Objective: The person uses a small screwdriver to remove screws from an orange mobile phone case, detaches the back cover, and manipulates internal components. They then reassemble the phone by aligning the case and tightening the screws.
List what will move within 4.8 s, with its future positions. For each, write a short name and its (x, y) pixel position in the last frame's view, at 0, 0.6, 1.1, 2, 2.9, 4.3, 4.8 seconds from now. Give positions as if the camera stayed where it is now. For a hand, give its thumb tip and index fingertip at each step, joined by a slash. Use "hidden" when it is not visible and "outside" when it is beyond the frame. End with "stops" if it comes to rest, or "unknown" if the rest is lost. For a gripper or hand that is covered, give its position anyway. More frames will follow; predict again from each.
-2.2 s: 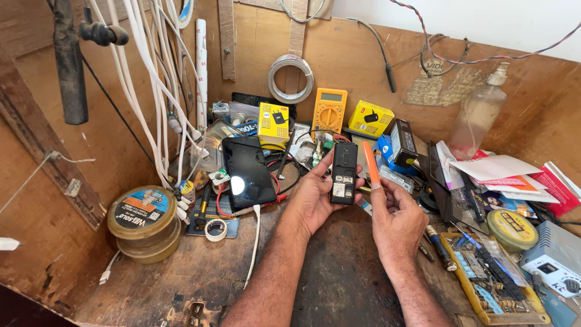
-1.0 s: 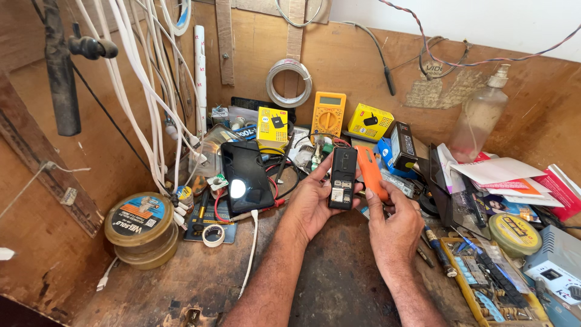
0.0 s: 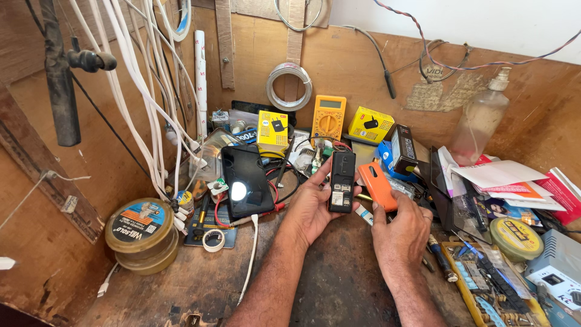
small black and orange phone body: (342, 182) (339, 182) (341, 181) (344, 181) (340, 181) hidden (332, 217)
black smartphone: (246, 181) (246, 181) (246, 181) (246, 181) (246, 181) (246, 181) (234, 160)
left hand: (332, 183)/(335, 156) (329, 178)/(338, 158) (331, 180)/(334, 155) (332, 179)/(338, 154) (333, 176)/(332, 159) (338, 194)/(323, 182) (275, 188)/(232, 151)
right hand: (376, 210)/(395, 195) (361, 214)/(389, 191) (375, 212)/(394, 188) (375, 216)/(398, 192) (374, 214)/(396, 192) (365, 205)/(376, 190) (362, 208)/(374, 193)

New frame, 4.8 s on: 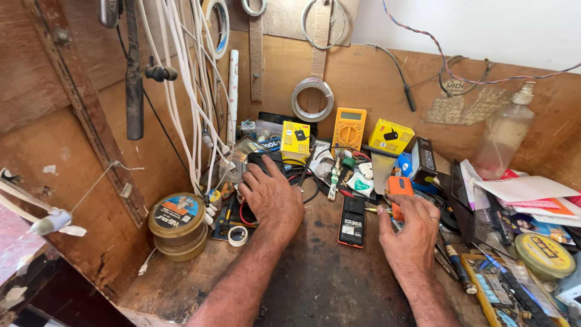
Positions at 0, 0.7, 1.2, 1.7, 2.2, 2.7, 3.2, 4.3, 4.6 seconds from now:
red multimeter probe: (283, 215) (283, 215) (283, 215) (283, 215) (283, 215) (278, 218) (287, 204) (360, 175) (359, 176)
black multimeter probe: hidden hidden hidden (281, 190) (293, 160) (297, 188) (299, 191) (371, 179) (370, 180)
left hand: (298, 191)/(260, 155) (292, 190)/(251, 150) (293, 188)/(244, 156) (281, 167)/(235, 145) (279, 163)/(228, 141) (280, 173)/(233, 145) (275, 172)/(226, 143) (279, 175)/(237, 145) (276, 174)/(237, 144)
right hand: (380, 213)/(393, 200) (380, 213)/(392, 200) (379, 212)/(391, 199) (287, 194)/(292, 194) (298, 181)/(300, 172) (291, 220)/(299, 203) (299, 206)/(303, 203) (357, 178)/(361, 185) (356, 180)/(358, 187)

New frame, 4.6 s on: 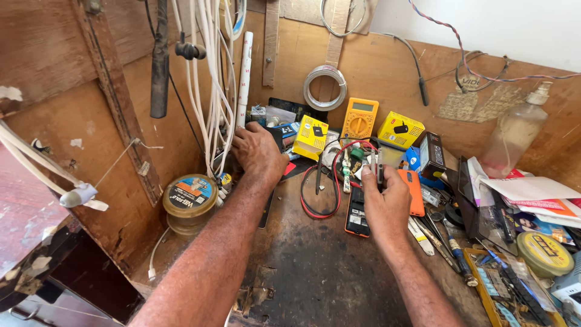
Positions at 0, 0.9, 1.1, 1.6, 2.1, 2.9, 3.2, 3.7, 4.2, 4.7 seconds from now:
small black and orange phone body: (357, 213) (357, 213) (357, 213) (356, 211) (369, 219) (357, 213) stops
red multimeter probe: (373, 165) (357, 176) (319, 178) (291, 158) (320, 190) (348, 170) (341, 175) (345, 164) (368, 154) (378, 157)
black multimeter probe: (379, 171) (364, 178) (319, 180) (319, 181) (319, 183) (351, 185) (371, 160) (360, 166) (368, 158) (370, 167)
yellow digital multimeter: (360, 119) (360, 119) (360, 119) (360, 119) (360, 119) (360, 119) (360, 119) (360, 119) (360, 119) (357, 106)
left hand: (284, 160)/(247, 127) (356, 156)/(364, 161) (300, 147)/(314, 151) (296, 155)/(312, 160) (299, 154)/(314, 158) (352, 164)/(350, 162) (342, 166)/(344, 164) (349, 174)/(353, 170) (343, 101)/(342, 105) (351, 124)/(352, 125)
right hand: (366, 169)/(368, 176) (380, 183)/(367, 182) (396, 229)/(359, 192) (369, 221)/(355, 192) (372, 208)/(380, 216) (351, 204)/(350, 204) (365, 176)/(364, 182) (355, 187)/(358, 185) (358, 174)/(363, 176) (365, 185)/(372, 185)

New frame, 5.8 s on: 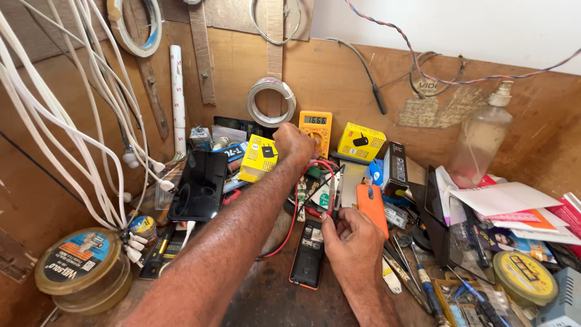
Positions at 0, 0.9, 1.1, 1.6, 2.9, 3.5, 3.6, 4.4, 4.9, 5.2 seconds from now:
red multimeter probe: (331, 193) (305, 205) (286, 205) (285, 209) stops
black multimeter probe: (339, 193) (344, 213) (363, 207) (358, 208) (354, 217) stops
left hand: (317, 140)/(309, 141) (301, 186)/(306, 193) (283, 198)/(292, 203) (289, 212)/(277, 201) (291, 218)/(267, 200) (289, 218)/(268, 203) (288, 217)/(271, 202) (289, 218)/(278, 208) stops
right hand: (324, 217)/(336, 224) (333, 223)/(335, 218) (342, 220)/(341, 217) (333, 220)/(333, 211) (325, 227)/(328, 222) stops

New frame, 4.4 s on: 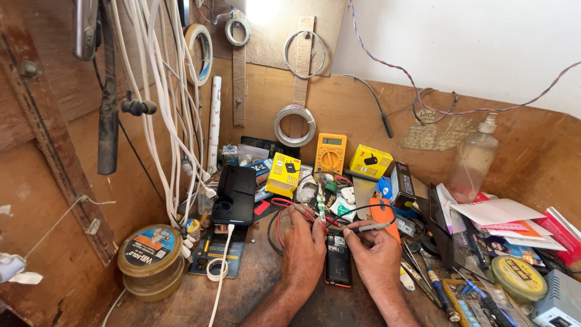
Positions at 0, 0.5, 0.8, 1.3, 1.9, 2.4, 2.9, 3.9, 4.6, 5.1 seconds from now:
small black and orange phone body: (338, 259) (338, 259) (338, 259) (338, 259) (338, 259) (338, 259) (338, 259) (338, 259) (342, 240) (331, 234)
red multimeter probe: (308, 214) (308, 215) (308, 214) (309, 214) (309, 214) (308, 212) (309, 213) (311, 199) (287, 215) (287, 215)
black multimeter probe: (369, 227) (368, 226) (367, 226) (368, 226) (368, 226) (368, 225) (367, 226) (348, 221) (310, 213) hidden
left hand: (318, 220)/(307, 212) (318, 220)/(309, 210) (318, 220)/(306, 210) (318, 219)/(306, 209) (318, 219)/(309, 210) (317, 220)/(308, 210) (318, 220)/(310, 210) (325, 207)/(317, 211) (350, 254)/(322, 228) (344, 235)/(333, 230)
right hand: (347, 232)/(349, 228) (345, 231)/(347, 228) (346, 230)/(348, 227) (346, 231)/(348, 227) (346, 232)/(348, 228) (347, 230)/(349, 227) (344, 230)/(347, 227) (349, 227)/(348, 220) (374, 239)/(383, 244) (378, 245)/(388, 248)

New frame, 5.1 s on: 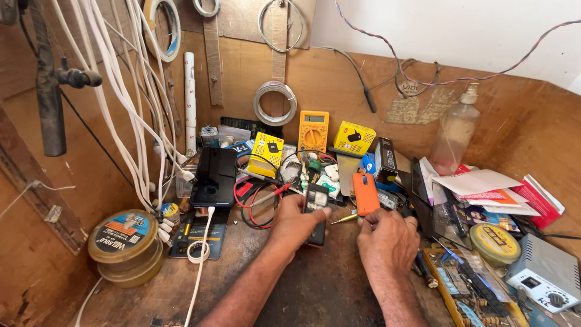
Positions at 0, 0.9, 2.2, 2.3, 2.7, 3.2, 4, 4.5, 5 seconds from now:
small black and orange phone body: (315, 214) (309, 215) (308, 215) (309, 214) (304, 214) (309, 211) (306, 202) stops
blue and white utility knife: hidden (365, 225) (380, 246) (385, 248) (368, 224) (356, 207) (353, 216) (351, 208) (345, 211)
left hand: (327, 214)/(316, 210) (308, 204)/(313, 190) (298, 198)/(309, 195) (297, 199)/(307, 195) (292, 195)/(305, 195) (307, 219)/(308, 190) (304, 208)/(301, 187) (302, 210)/(299, 187) (305, 212)/(304, 187)
right hand: (361, 222)/(371, 224) (362, 228)/(376, 225) (371, 237)/(382, 233) (375, 242)/(384, 236) (371, 236)/(376, 216) (352, 215)/(368, 205) (341, 213)/(356, 209) (349, 209)/(356, 202) (341, 208)/(348, 202)

